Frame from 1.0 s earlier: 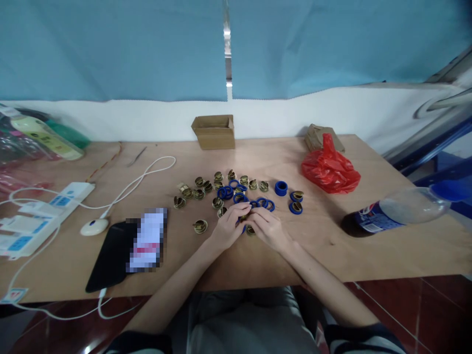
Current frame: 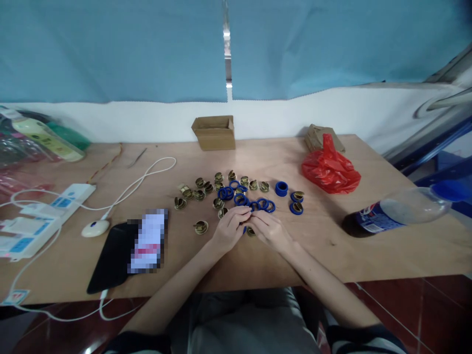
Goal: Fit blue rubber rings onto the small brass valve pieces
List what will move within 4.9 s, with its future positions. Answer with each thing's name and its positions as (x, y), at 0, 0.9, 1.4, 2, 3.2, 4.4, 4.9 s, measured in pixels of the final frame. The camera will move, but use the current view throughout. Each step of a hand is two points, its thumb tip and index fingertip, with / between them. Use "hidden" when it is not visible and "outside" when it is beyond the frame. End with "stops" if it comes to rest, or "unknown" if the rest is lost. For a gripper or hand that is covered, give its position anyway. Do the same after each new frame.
blue rubber ring: hidden (245, 217) (245, 217) (245, 215) (248, 215) (283, 202) (287, 198)
small brass valve piece: hidden (245, 217) (242, 221) (243, 219) (249, 214) (284, 200) (289, 196)
left hand: (245, 220)/(250, 217) (249, 219)/(246, 210) (245, 220)/(245, 211) (244, 219)/(244, 210) (250, 219)/(249, 204) (240, 209)/(243, 207) (236, 205)/(235, 193)
right hand: (250, 223)/(243, 224) (249, 213)/(253, 219) (246, 218)/(251, 228) (244, 213)/(251, 210) (247, 218)/(251, 211) (285, 198)/(285, 201) (291, 192)/(290, 190)

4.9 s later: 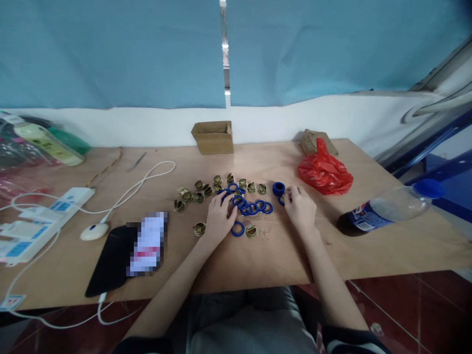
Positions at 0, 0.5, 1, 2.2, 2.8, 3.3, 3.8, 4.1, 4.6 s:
blue rubber ring: hidden hidden (236, 200) (246, 209) (244, 206) (247, 206) (249, 205) (249, 206) (249, 211)
small brass valve piece: (261, 189) (261, 189) (262, 189) (253, 208) (251, 209) stops
left hand: (235, 206)/(234, 195) (239, 208)/(239, 206) (237, 205)/(236, 206) (249, 216)/(241, 205) (248, 215)/(241, 199) (247, 212)/(241, 200) (246, 212)/(241, 198) (244, 211)/(242, 205) (241, 214)/(243, 212)
right hand: (288, 193)/(287, 192) (261, 199)/(258, 189) (262, 194)/(262, 188) (249, 212)/(253, 206) (253, 205)/(247, 203) (250, 205)/(248, 199) (250, 208)/(247, 203) (252, 211)/(247, 204) (254, 213)/(251, 209)

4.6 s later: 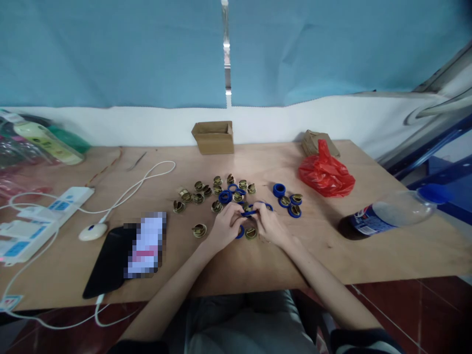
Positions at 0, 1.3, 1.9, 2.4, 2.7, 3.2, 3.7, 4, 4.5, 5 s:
blue rubber ring: (249, 212) (245, 209) (243, 208) (236, 201) (236, 201) (238, 208) stops
small brass valve piece: (249, 208) (245, 209) (242, 211) (235, 199) (236, 199) (239, 207) stops
thin wire spring clip: (265, 234) (265, 234) (265, 234) (265, 234) (265, 234) (263, 231) (261, 231) (260, 231) (261, 224) (259, 223)
left hand: (241, 215)/(243, 214) (243, 210)/(244, 202) (241, 208)/(236, 204) (237, 204)/(238, 197) (236, 203)/(236, 196) (241, 208)/(241, 201) stops
right hand: (254, 215)/(251, 211) (250, 210)/(251, 204) (250, 217)/(240, 207) (270, 217)/(271, 214) (267, 239)/(267, 222) (264, 233)/(264, 230) (263, 232)/(265, 228) (262, 231)/(264, 228) (261, 227)/(265, 227) (260, 225)/(266, 224)

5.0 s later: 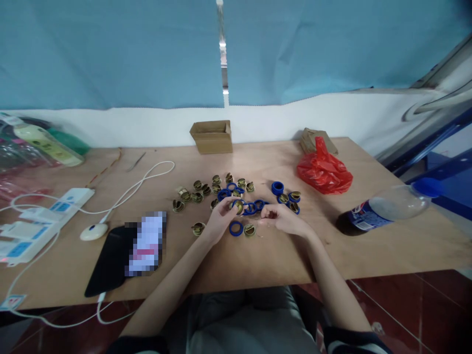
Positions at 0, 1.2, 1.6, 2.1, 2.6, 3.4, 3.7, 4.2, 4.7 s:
blue rubber ring: (238, 206) (239, 207) (239, 208) (242, 214) (243, 212) (244, 215) stops
small brass valve piece: (239, 207) (239, 207) (239, 208) (244, 214) (243, 212) (244, 215) stops
thin wire spring clip: (257, 220) (256, 218) (257, 209) (248, 211) hidden hidden hidden hidden hidden
left hand: (238, 205)/(239, 200) (238, 205)/(240, 200) (236, 204)/(240, 203) (247, 217)/(244, 209) (243, 207)/(243, 207) (240, 214)/(242, 210) (239, 220)/(240, 216) (239, 220)/(242, 218) (240, 221)/(244, 218)
right hand: (258, 222)/(264, 222) (257, 216)/(262, 221) (259, 208)/(263, 217) (248, 208)/(251, 216) (245, 214)/(251, 217) (244, 222)/(247, 226) (244, 226)/(244, 226) (243, 225)/(243, 224) (244, 224)/(245, 228)

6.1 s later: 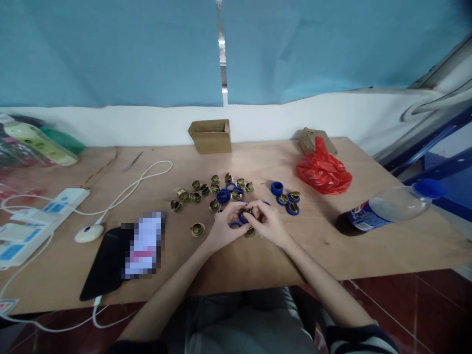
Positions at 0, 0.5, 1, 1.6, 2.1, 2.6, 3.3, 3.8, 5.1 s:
blue rubber ring: (245, 215) (286, 216) (291, 220) (297, 224) stops
small brass valve piece: (247, 213) (287, 214) (292, 218) (298, 222) stops
blue rubber ring: hidden (238, 191) (238, 191) (238, 188) (238, 189) (237, 189) (235, 187) (235, 201) (236, 200)
small brass valve piece: (236, 196) (236, 196) (236, 196) (236, 196) (236, 196) (232, 198) (225, 196) (233, 201) (236, 200)
left hand: (251, 224)/(247, 205) (234, 207)/(237, 204) (228, 208)/(227, 196) (227, 207)/(226, 196) (227, 207)/(226, 196) (232, 204)/(230, 193) (229, 200)/(228, 191) (239, 205)/(236, 195) (232, 203)/(233, 190)
right hand: (247, 214)/(247, 212) (286, 208)/(294, 216) (283, 214)/(283, 214) (239, 193)/(238, 188) (239, 191)/(236, 191) (238, 193)/(235, 188) (240, 186)/(238, 181) (237, 198)/(236, 194) (241, 197)/(237, 196)

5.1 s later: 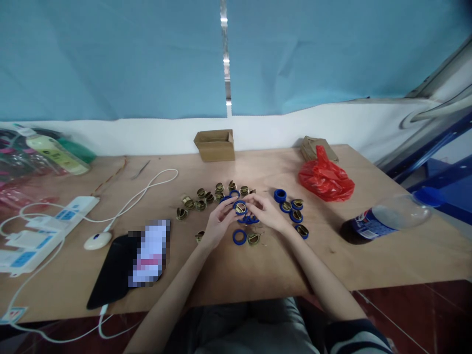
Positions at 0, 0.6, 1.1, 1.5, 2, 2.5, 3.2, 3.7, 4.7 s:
left hand: (237, 210)/(237, 198) (237, 211)/(238, 202) (241, 213)/(240, 202) (240, 214)/(240, 202) (237, 209)/(240, 203) (236, 208)/(237, 203) (237, 209)/(238, 208) (237, 209)/(235, 206) (246, 219)/(235, 207)
right hand: (245, 205)/(241, 204) (245, 210)/(245, 212) (247, 205)/(246, 206) (248, 210)/(240, 206) (246, 210)/(240, 207) (250, 208)/(244, 206) (245, 210)/(243, 210) (242, 209)/(239, 210) (250, 217)/(251, 217)

